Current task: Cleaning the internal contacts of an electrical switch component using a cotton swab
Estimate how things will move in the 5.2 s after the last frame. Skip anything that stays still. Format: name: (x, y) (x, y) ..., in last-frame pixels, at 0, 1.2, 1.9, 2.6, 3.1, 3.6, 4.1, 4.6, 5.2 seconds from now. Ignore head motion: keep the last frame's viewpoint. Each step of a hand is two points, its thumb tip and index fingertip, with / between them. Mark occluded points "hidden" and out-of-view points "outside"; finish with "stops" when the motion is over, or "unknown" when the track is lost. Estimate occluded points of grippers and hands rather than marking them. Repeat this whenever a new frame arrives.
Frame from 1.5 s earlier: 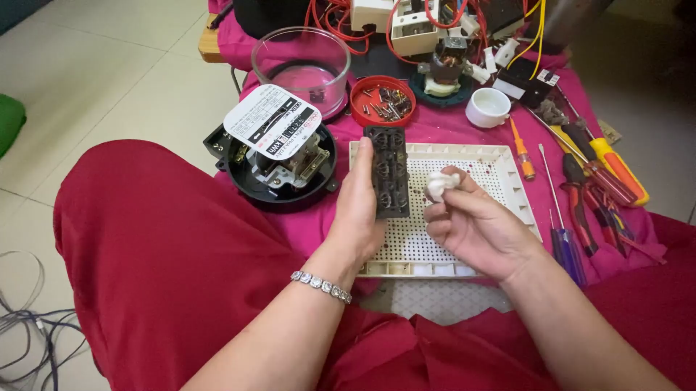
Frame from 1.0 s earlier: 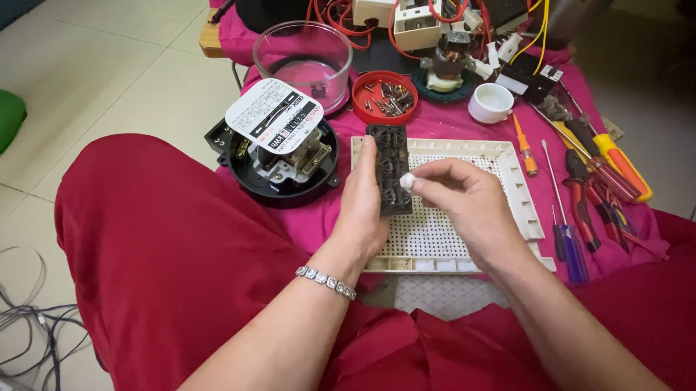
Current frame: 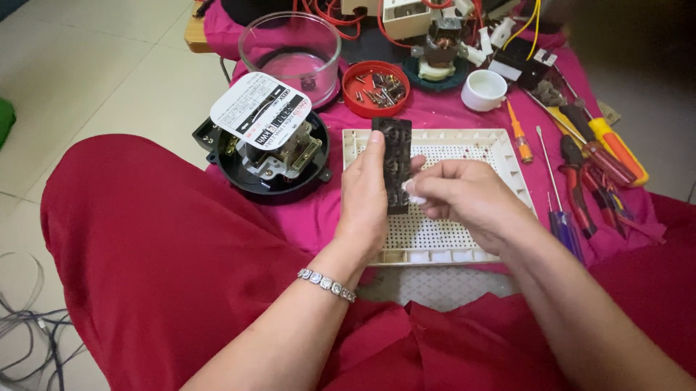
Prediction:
black rectangular switch component: (396, 166) (389, 164) (397, 159) (384, 156) (388, 164) (406, 171) (411, 174) (411, 176) (406, 169)
white cotton wad: (411, 191) (408, 177) (413, 184) (424, 183) (430, 169) (427, 160) (432, 155) (430, 158) (437, 153)
left hand: (374, 127)/(401, 145) (364, 127)/(391, 142) (381, 125)/(406, 145) (352, 118)/(390, 133) (362, 134)/(382, 138) (397, 147)/(403, 150) (404, 150)/(409, 158) (406, 151)/(412, 156) (398, 149)/(406, 151)
right hand: (414, 187)/(412, 187) (409, 175)/(413, 168) (414, 176)/(413, 175) (420, 177)/(413, 171) (430, 166)/(426, 158) (430, 169)/(429, 155) (437, 155)/(440, 152) (431, 158)/(434, 150) (443, 145)/(449, 142)

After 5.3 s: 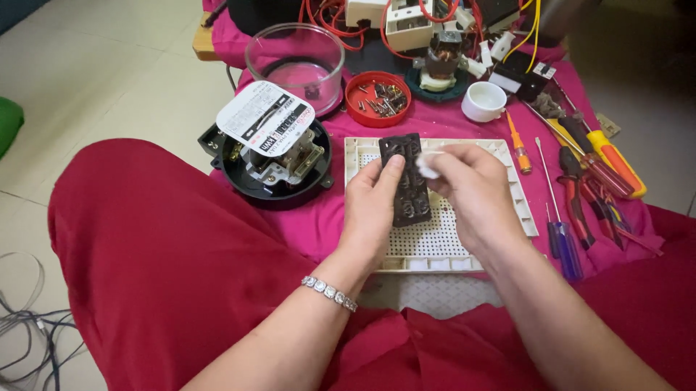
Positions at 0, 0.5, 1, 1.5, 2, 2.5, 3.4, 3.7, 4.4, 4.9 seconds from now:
black rectangular switch component: (406, 179) (411, 181) (411, 182) (405, 184) (404, 181) (400, 181) (402, 178) (392, 173) (405, 176) (406, 164)
white cotton wad: (427, 164) (428, 171) (428, 171) (425, 170) (436, 171) (421, 177) (426, 176) (418, 186) (430, 185) (449, 184)
left hand: (396, 160)/(404, 162) (412, 163)/(414, 165) (409, 165)/(412, 167) (399, 162)/(404, 167) (397, 160)/(404, 164) (397, 158)/(402, 162) (392, 154)/(396, 159) (382, 150)/(388, 156) (398, 153)/(402, 156) (392, 155)/(384, 150)
right hand: (426, 158)/(431, 151) (439, 167)/(440, 160) (432, 164)/(436, 156) (427, 176)/(427, 164) (439, 166)/(442, 157) (428, 179)/(417, 172) (430, 182)/(430, 170) (420, 192)/(421, 185) (430, 181)/(434, 176) (446, 174)/(449, 169)

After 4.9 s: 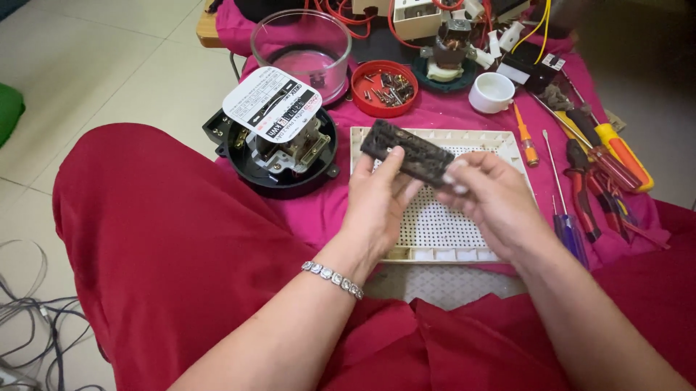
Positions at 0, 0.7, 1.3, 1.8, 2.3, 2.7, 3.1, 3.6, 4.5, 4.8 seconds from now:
black rectangular switch component: (411, 155) (408, 157) (417, 159) (422, 162) (423, 164) (423, 164) (416, 151) (416, 149) (428, 159) (430, 161)
white cotton wad: (455, 176) (455, 160) (465, 155) (471, 151) (472, 152) (472, 148) (477, 153) (467, 152) (459, 155) (474, 147)
left hand: (398, 146)/(389, 141) (405, 147)/(390, 147) (415, 150)/(400, 145) (418, 153)/(405, 149) (422, 157)/(409, 148) (418, 153)/(405, 148) (407, 152)/(407, 144) (407, 149)/(411, 142) (420, 155)/(416, 136) (424, 155)/(419, 136)
right hand: (452, 166)/(455, 161) (461, 168)/(459, 155) (474, 159)/(473, 149) (480, 153)/(479, 144) (479, 154)/(478, 146) (477, 152)/(475, 144) (484, 159)/(480, 153) (475, 153)/(472, 146) (463, 153)/(470, 151) (477, 144)/(481, 144)

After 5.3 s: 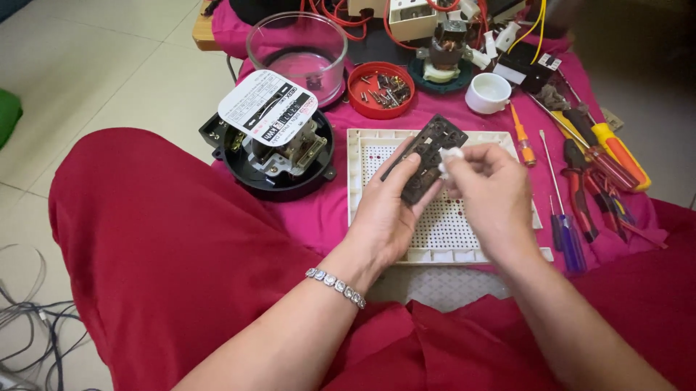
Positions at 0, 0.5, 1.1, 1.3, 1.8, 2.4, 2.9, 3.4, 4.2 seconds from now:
black rectangular switch component: (424, 160) (436, 164) (439, 164) (431, 164) (434, 166) (430, 164) (421, 162) (421, 162) (424, 157)
white cotton wad: (449, 161) (496, 142) (484, 152) (507, 149) (477, 142) (482, 149) (450, 158) (462, 146) (448, 152)
left hand: (412, 160)/(414, 138) (415, 160)/(424, 144) (436, 171)/(436, 145) (424, 167)/(424, 144) (428, 168)/(427, 144) (419, 165)/(420, 143) (416, 153)/(410, 139) (416, 152)/(408, 138) (426, 151)/(412, 134)
right hand: (454, 161)/(456, 157) (510, 139)/(502, 125) (490, 155)/(488, 155) (517, 142)/(510, 141) (483, 137)/(479, 135) (497, 147)/(489, 136) (455, 162)/(459, 153) (467, 151)/(474, 145) (454, 157)/(457, 149)

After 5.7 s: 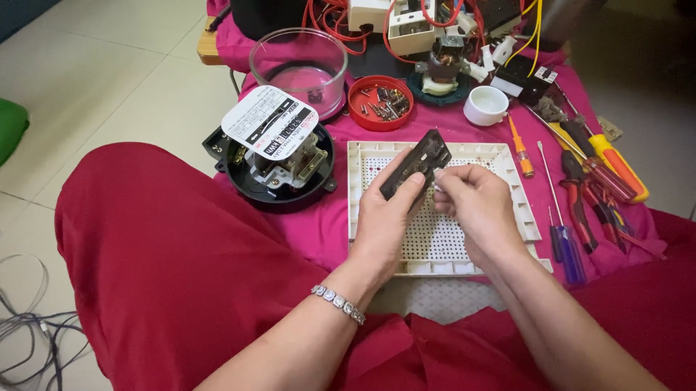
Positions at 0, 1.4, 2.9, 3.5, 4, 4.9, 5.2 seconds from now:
white cotton wad: (438, 175) (422, 185) (438, 176) (448, 168) (440, 175) stops
left hand: (423, 173)/(406, 150) (412, 158)/(405, 142) (379, 155)/(397, 163) (421, 175)/(403, 154) (423, 175)/(414, 155) (427, 183)/(419, 160) (424, 183)/(415, 160)
right hand: (439, 176)/(438, 178) (426, 184)/(428, 186) (445, 179)/(443, 170) (451, 171)/(456, 157) (442, 177)/(448, 169) (438, 180)/(445, 173) (438, 183)/(440, 169)

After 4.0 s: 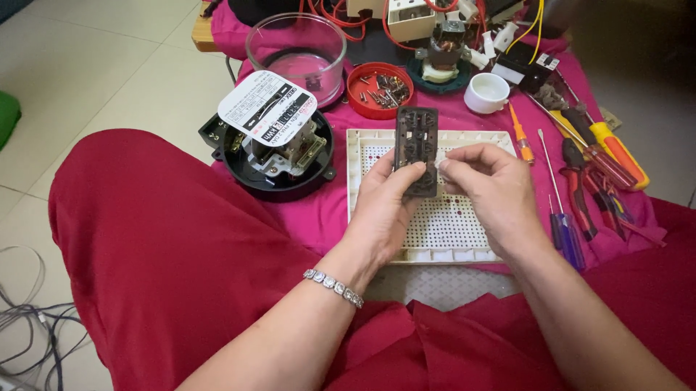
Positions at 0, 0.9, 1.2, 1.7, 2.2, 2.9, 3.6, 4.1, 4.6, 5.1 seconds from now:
white cotton wad: (440, 163) (439, 163) (443, 164) (433, 161) (445, 140) (431, 167) (443, 146) (440, 159) (431, 169) (442, 152)
left hand: (423, 163)/(414, 143) (427, 171)/(419, 148) (424, 171)/(414, 148) (422, 167)/(413, 144) (430, 175)/(422, 154) (420, 173)/(409, 147) (425, 178)/(418, 156) (421, 175)/(414, 154) (415, 173)/(407, 152) (423, 178)/(417, 155)
right hand: (442, 165)/(448, 157) (438, 168)/(445, 161) (438, 172)/(440, 158) (438, 165)/(438, 147) (456, 143)/(456, 136) (440, 168)/(438, 165) (452, 150)/(451, 146) (445, 161)/(442, 159) (441, 172)/(437, 169) (450, 156)/(450, 154)

